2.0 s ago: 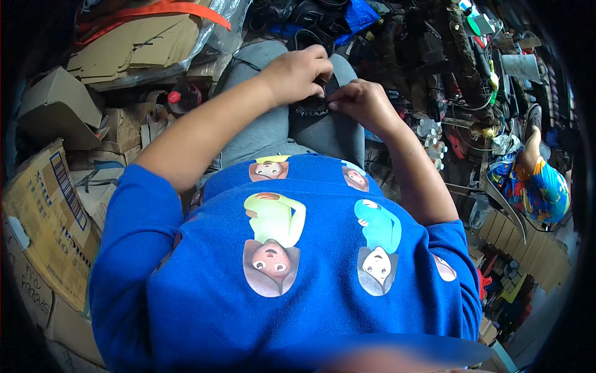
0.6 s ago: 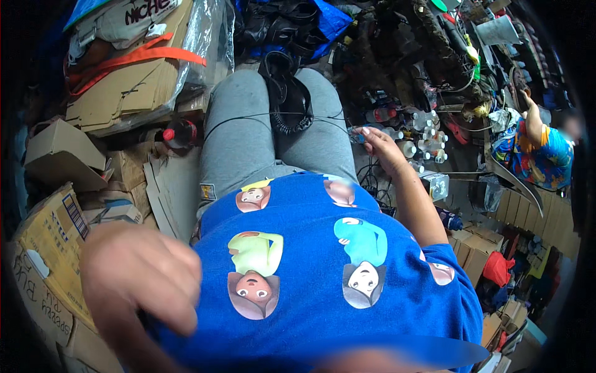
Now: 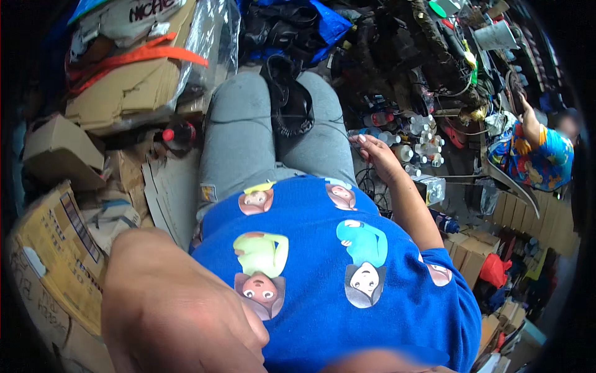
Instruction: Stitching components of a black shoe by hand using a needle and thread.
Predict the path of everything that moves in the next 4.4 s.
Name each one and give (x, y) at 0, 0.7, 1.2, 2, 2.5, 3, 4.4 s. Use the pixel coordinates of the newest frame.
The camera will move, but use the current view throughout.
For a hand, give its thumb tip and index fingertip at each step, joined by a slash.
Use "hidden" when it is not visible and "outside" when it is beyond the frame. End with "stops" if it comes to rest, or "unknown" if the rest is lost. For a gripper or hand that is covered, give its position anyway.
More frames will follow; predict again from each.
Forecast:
black leather shoe upper: (290, 98) (290, 98) (290, 98) (290, 98) (290, 98) (290, 98) (303, 94)
left hand: outside outside (110, 318)/(114, 349) (127, 362)/(132, 369) outside (100, 326)/(122, 317) (288, 68)/(283, 52)
right hand: (358, 136)/(349, 140) (362, 137)/(350, 142) (485, 139)/(466, 104) unknown

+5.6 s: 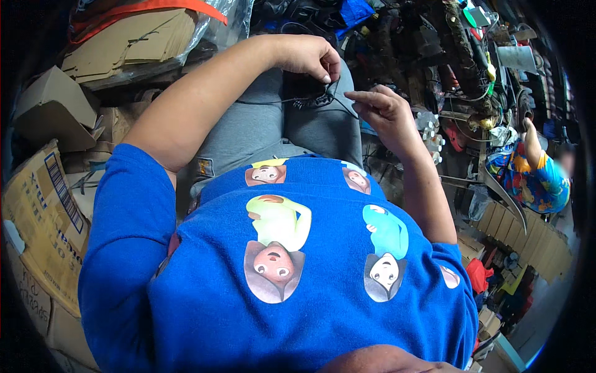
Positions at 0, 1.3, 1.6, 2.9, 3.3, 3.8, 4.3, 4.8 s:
black leather shoe upper: (310, 86) (316, 90) (316, 89) (313, 69) (313, 69) (316, 70) (322, 71) (318, 66)
needle with black thread: (348, 108) (341, 93) (341, 92) (328, 96) stops
needle with black thread: hidden hidden hidden (296, 91) (300, 88) (316, 92) stops
left hand: (329, 85)/(330, 82) (323, 90)/(336, 88) (325, 91)/(337, 87) outside (282, 89)/(292, 83) (298, 90)/(309, 88) (304, 91)/(313, 87) (311, 94)/(309, 89)
right hand: (357, 109)/(350, 95) (352, 101)/(343, 93) (351, 100)/(343, 93) (344, 112)/(332, 101) (349, 111)/(334, 98) (348, 104)/(333, 96) (341, 105)/(330, 96) (332, 101)/(329, 93)

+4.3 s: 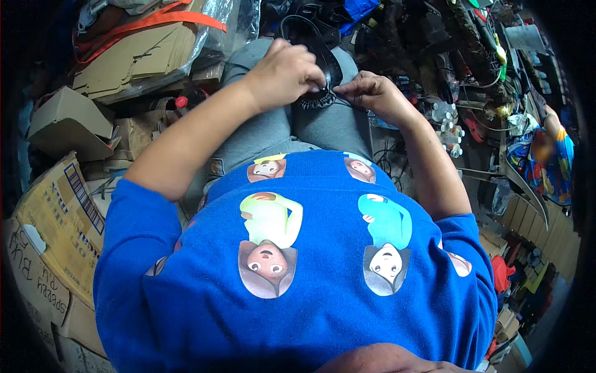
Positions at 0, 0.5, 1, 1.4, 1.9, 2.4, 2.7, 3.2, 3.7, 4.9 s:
black leather shoe upper: (325, 67) (320, 63) (321, 64) (321, 62) (316, 58) (310, 69) (310, 69) (310, 69) (311, 89) (312, 91)
needle with black thread: (333, 90) (333, 91) (349, 92) (341, 88) (331, 83) (415, 83) (388, 78) (390, 107) (338, 88) (331, 94)
needle with black thread: (325, 90) (322, 88) (315, 91) (331, 90) (327, 85) (185, 69) (278, 104) (262, 80) hidden hidden
left hand: (309, 89)/(317, 85) (317, 92)/(314, 86) (304, 89)/(306, 87) (315, 92)/(319, 90) (308, 91)/(315, 90) (180, 70)/(185, 70) (268, 103)/(273, 110) (259, 77)/(272, 59) (324, 91)/(325, 83) (313, 91)/(325, 86)
right hand: (349, 100)/(337, 92) (339, 97)/(335, 89) (351, 96)/(357, 95) (378, 83)/(380, 79) (352, 94)/(344, 90) (426, 88)/(422, 88) (411, 96)/(404, 100) (400, 114)/(397, 106) (350, 94)/(342, 87) (344, 98)/(338, 96)

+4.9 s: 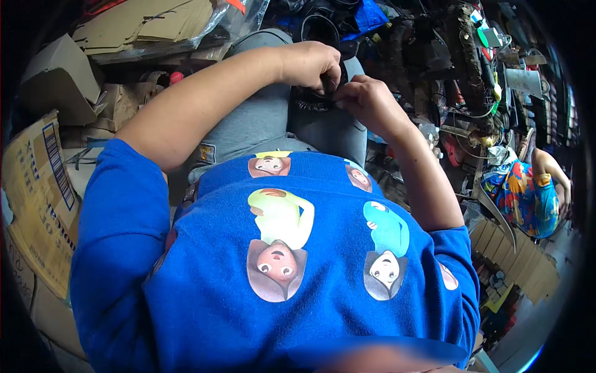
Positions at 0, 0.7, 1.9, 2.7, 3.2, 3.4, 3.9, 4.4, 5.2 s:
black leather shoe upper: (315, 91) (319, 68) (320, 88) (317, 85) (318, 85) (318, 86) (319, 86) (324, 87) (324, 67)
needle with black thread: (333, 98) (428, 115) (342, 98) (346, 97) (341, 94) (342, 93) (343, 93) (346, 94) (337, 93)
needle with black thread: hidden (261, 47) hidden hidden hidden hidden hidden hidden (317, 84)
left hand: (315, 92)/(328, 89) (256, 51)/(238, 60) (339, 87)/(341, 73) (332, 83)/(338, 82) (333, 83)/(340, 82) (328, 87)/(339, 83) (329, 86)/(339, 83) (331, 88)/(343, 84) (299, 84)/(306, 81)
right hand: (345, 103)/(339, 101) (448, 114)/(436, 108) (347, 110)/(351, 111) (363, 112)/(353, 97) (357, 109)/(347, 97) (360, 105)/(348, 94) (355, 101)/(349, 93) (357, 104)/(350, 94) (355, 107)/(342, 94)

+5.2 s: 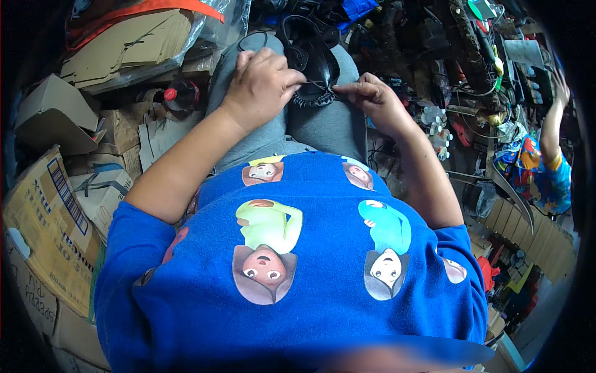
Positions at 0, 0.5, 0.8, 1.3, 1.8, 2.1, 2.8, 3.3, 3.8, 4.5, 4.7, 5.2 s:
black leather shoe upper: (314, 63) (314, 63) (318, 64) (314, 64) (321, 63) (319, 60) (314, 59) (310, 66) (310, 66) (312, 89) stops
needle with black thread: (332, 88) (333, 88) (331, 88) (331, 89) (338, 88) (349, 94) (333, 83) (383, 75) (399, 111) (338, 85) (334, 87) (330, 90)
needle with black thread: (309, 82) (316, 85) (320, 88) (312, 87) (316, 85) (316, 84) (324, 85) (226, 59) (179, 93) hidden hidden hidden
left hand: (290, 84)/(298, 80) (295, 86)/(308, 84) (303, 83)/(312, 81) (303, 90)/(306, 81) (308, 85)/(308, 80) (308, 83)/(310, 80) (306, 91)/(311, 89) (221, 71)/(223, 70) (173, 100)/(168, 95) (326, 85)/(329, 72) (323, 87)/(323, 80) (312, 88)/(330, 89)
right hand: (352, 100)/(337, 89) (352, 94)/(337, 89) (347, 96)/(333, 87) (339, 96)/(332, 85) (340, 90)/(342, 90) (351, 97)/(355, 95) (352, 92)/(348, 91) (390, 80)/(387, 81) (405, 121)/(411, 119) (351, 88)/(345, 83) (346, 93)/(340, 86) (345, 100)/(335, 91)

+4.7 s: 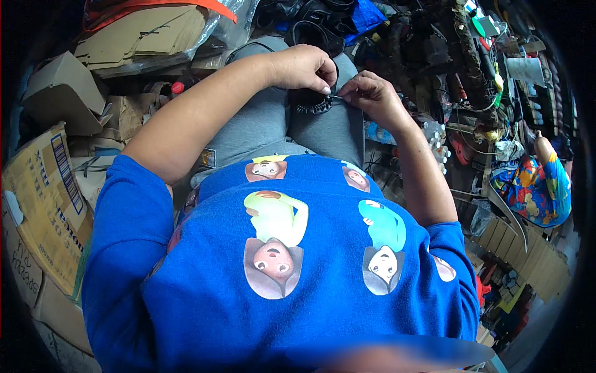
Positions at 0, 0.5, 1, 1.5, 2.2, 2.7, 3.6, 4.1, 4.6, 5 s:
black leather shoe upper: (313, 93) (315, 93) (316, 93) (320, 76) (308, 72) (308, 72) (287, 51) (311, 64) (321, 62) (316, 84)
needle with black thread: (336, 94) (332, 96) (327, 90) (333, 95) (379, 122) hidden hidden hidden hidden (338, 95)
left hand: (325, 93)/(326, 87) (315, 94)/(332, 96) (311, 91)/(325, 89) (315, 83)/(324, 69) (230, 25)/(226, 46) (252, 36)/(245, 22) (249, 26)/(243, 17) (274, 31)/(273, 18) (313, 93)/(313, 85) (334, 82)/(330, 72)
right hand: (347, 101)/(342, 93) (346, 107)/(337, 98) (343, 98)/(336, 98) (344, 101)/(342, 98) (379, 127)/(387, 135) (370, 83)/(367, 58) (310, 86)/(318, 86) (322, 93)/(337, 93) (329, 80)/(344, 72) (341, 100)/(352, 107)

